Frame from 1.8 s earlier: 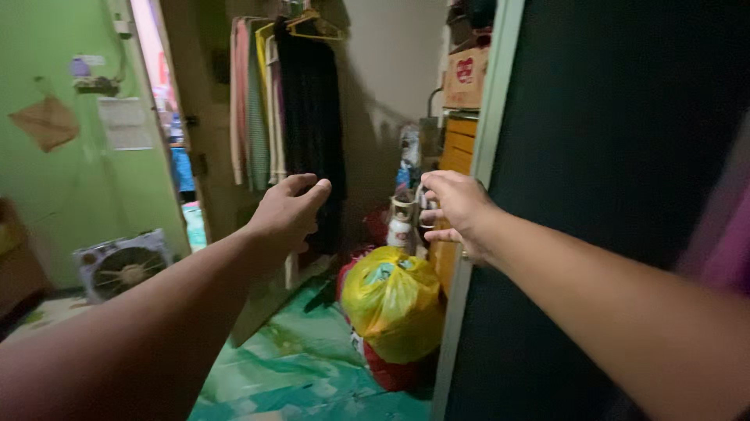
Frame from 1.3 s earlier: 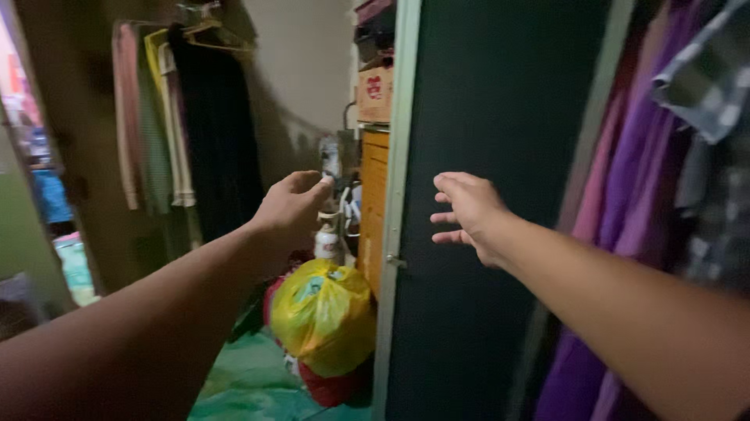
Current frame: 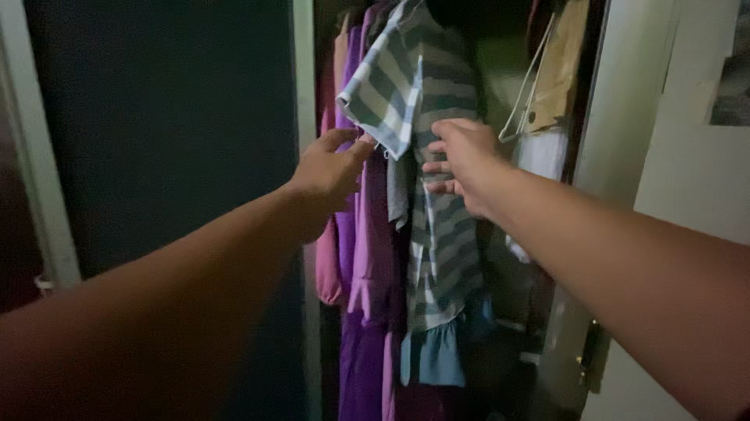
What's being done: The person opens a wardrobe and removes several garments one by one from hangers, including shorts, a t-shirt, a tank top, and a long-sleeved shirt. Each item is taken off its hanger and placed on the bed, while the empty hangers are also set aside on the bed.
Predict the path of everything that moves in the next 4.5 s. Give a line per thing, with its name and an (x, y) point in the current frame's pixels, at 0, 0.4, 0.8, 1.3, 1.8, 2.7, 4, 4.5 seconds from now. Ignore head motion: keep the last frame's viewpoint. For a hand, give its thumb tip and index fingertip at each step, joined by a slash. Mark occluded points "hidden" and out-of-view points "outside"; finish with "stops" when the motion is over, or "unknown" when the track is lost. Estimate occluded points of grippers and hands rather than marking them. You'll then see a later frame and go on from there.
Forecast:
blue and white striped t-shirt dress: (443, 210) (443, 210) (443, 210) (443, 210) (440, 169) (445, 173) (447, 183) (440, 193)
left hand: (368, 140)/(352, 138) (395, 93)/(384, 91) (416, 61)/(403, 52) (403, 33)/(395, 20) (407, 32)/(394, 10) outside/(402, 15) (393, 13)/(400, 43) (362, 28)/(354, 40)
right hand: (437, 128)/(437, 127) (456, 98)/(455, 97) (464, 71)/(463, 71) (457, 44)/(457, 42) (450, 13)/(448, 15) (461, 9)/(460, 11) outside (446, 11)/(452, 15)

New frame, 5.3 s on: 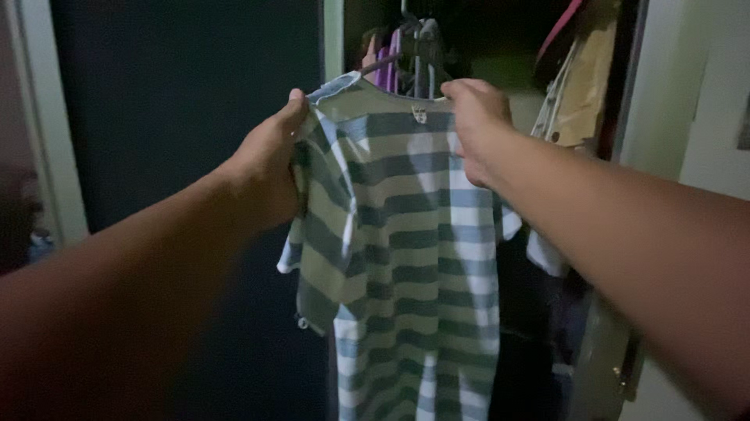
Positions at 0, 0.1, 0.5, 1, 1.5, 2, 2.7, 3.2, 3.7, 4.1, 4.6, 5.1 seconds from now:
blue and white striped t-shirt dress: (410, 275) (405, 289) (359, 328) (306, 378) outside outside outside hidden hidden hidden hidden hidden
gray plastic hanger: (404, 68) (402, 81) (367, 134) (303, 176) (191, 220) (71, 237) outside outside hidden hidden hidden hidden
left hand: (300, 89)/(319, 132) (285, 109)/(313, 148) (219, 165)/(248, 214) (111, 219)/(137, 255) (84, 242)/(82, 274) outside unknown
right hand: (449, 93)/(448, 90) (449, 98)/(450, 93) (417, 157)/(429, 139) (355, 190)/(359, 192) (273, 219)/(277, 221) (183, 236)/(188, 226) outside outside unknown

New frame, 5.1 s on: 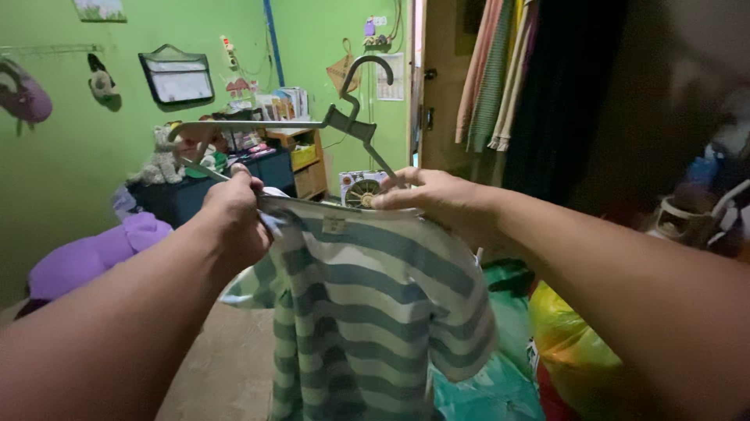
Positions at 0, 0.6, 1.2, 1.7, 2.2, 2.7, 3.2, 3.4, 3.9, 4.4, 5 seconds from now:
blue and white striped t-shirt dress: (352, 327) (323, 359) (370, 371) (337, 378) (338, 365) (336, 324) (319, 336) (312, 407) stops
gray plastic hanger: (328, 158) (175, 228) (44, 288) outside outside (15, 399) (67, 358) (71, 371) (33, 350) outside outside
left hand: (241, 172)/(258, 185) (119, 227)/(141, 242) (35, 227)/(77, 247) (13, 239)/(46, 258) (109, 323)/(114, 349) (150, 307)/(153, 334) (161, 296)/(165, 319) (160, 305)/(165, 327) (100, 310)/(100, 306) outside outside
right hand: (373, 205)/(385, 197) (334, 275)/(348, 269) (303, 281)/(307, 284) (291, 282)/(287, 282) (305, 242)/(297, 248) (283, 202)/(274, 203) (280, 212)/(274, 219) (272, 226)/(271, 234) (216, 271)/(222, 280) (168, 329)/(188, 334) outside

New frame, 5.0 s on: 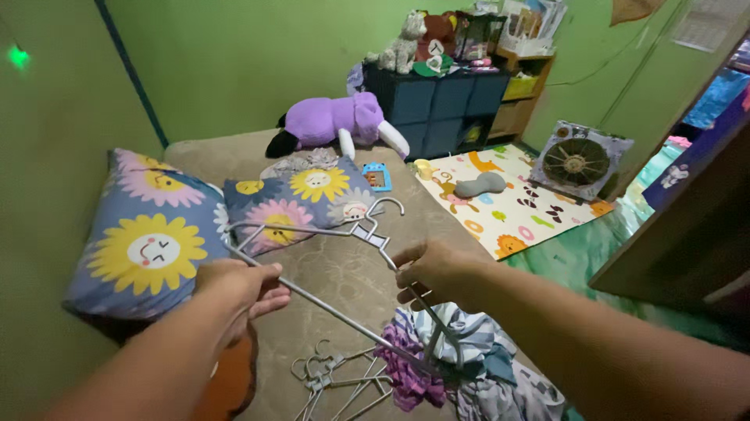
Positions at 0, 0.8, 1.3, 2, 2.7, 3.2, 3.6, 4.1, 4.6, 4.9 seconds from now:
gray plastic hanger: (352, 275) (276, 386) (276, 386) (276, 386) hidden hidden hidden hidden hidden hidden
left hand: (277, 269)/(269, 274) (227, 283)/(192, 301) (234, 259)/(215, 270) (297, 172)/(292, 175) (464, 120)/(454, 123) (685, 128)/(657, 133) outside outside outside unknown
right hand: (400, 281)/(393, 270) (347, 283)/(351, 263) (331, 262)/(335, 250) (392, 184)/(394, 191) (599, 166)/(579, 180) outside outside outside unknown

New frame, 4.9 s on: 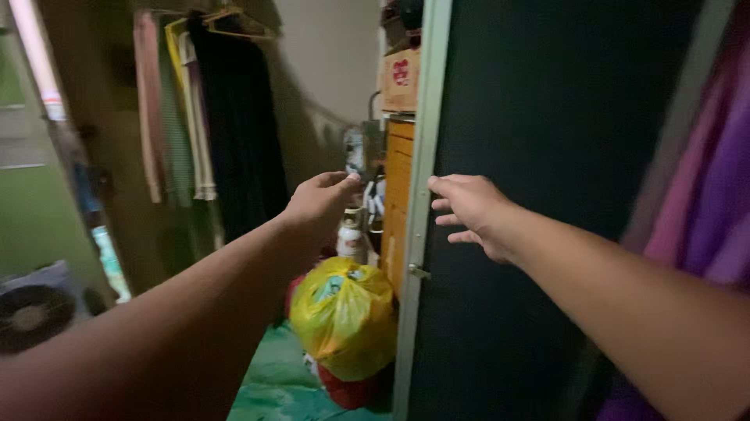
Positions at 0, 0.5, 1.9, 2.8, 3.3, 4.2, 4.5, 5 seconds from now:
left hand: (359, 174)/(353, 177) (454, 178)/(443, 180) outside outside outside outside outside outside
right hand: (432, 180)/(433, 187) (548, 189)/(559, 190) outside outside outside outside outside outside

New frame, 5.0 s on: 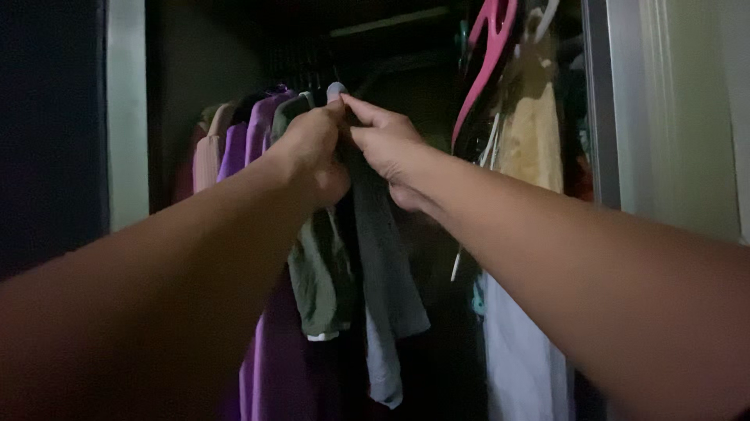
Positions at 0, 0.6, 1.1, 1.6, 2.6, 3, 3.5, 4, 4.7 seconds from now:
maroon shirt with gray long sleeves: (387, 281) (383, 289) (385, 343) outside outside outside outside outside hidden
gray plastic hanger: (335, 77) (335, 71) (328, 110) (329, 166) (316, 264) (306, 308) (285, 374) outside hidden
left hand: (336, 93)/(367, 112) (329, 90)/(359, 110) (325, 136)/(367, 147) (294, 183)/(325, 201) (70, 349)/(176, 338) outside unknown
right hand: (343, 129)/(339, 94) (340, 129)/(338, 85) (340, 162)/(344, 124) (311, 235)/(313, 190) (349, 295)/(375, 252) (377, 331)/(405, 277) (353, 362)/(370, 312) outside unknown

